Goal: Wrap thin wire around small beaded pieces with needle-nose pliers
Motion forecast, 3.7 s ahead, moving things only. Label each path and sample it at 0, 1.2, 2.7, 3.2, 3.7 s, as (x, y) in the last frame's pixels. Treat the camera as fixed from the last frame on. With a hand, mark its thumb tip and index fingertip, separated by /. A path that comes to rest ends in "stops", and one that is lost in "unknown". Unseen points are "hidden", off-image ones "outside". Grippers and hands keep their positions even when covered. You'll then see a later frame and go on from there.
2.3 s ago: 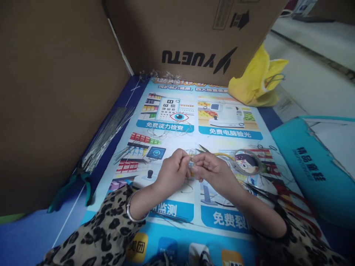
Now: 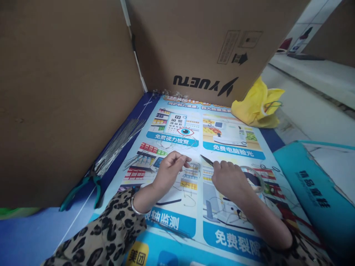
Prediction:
needle-nose pliers with yellow handles: (211, 163) (201, 171) (200, 173) (201, 170) (203, 169)
left hand: (185, 157)/(184, 165) (184, 156)/(184, 161) (184, 156)/(185, 160) (188, 161)/(188, 167) (192, 163)/(191, 167)
right hand: (217, 170)/(217, 169) (203, 174)/(204, 182) (202, 176)/(205, 184) (203, 174)/(204, 181) (204, 172)/(205, 180)

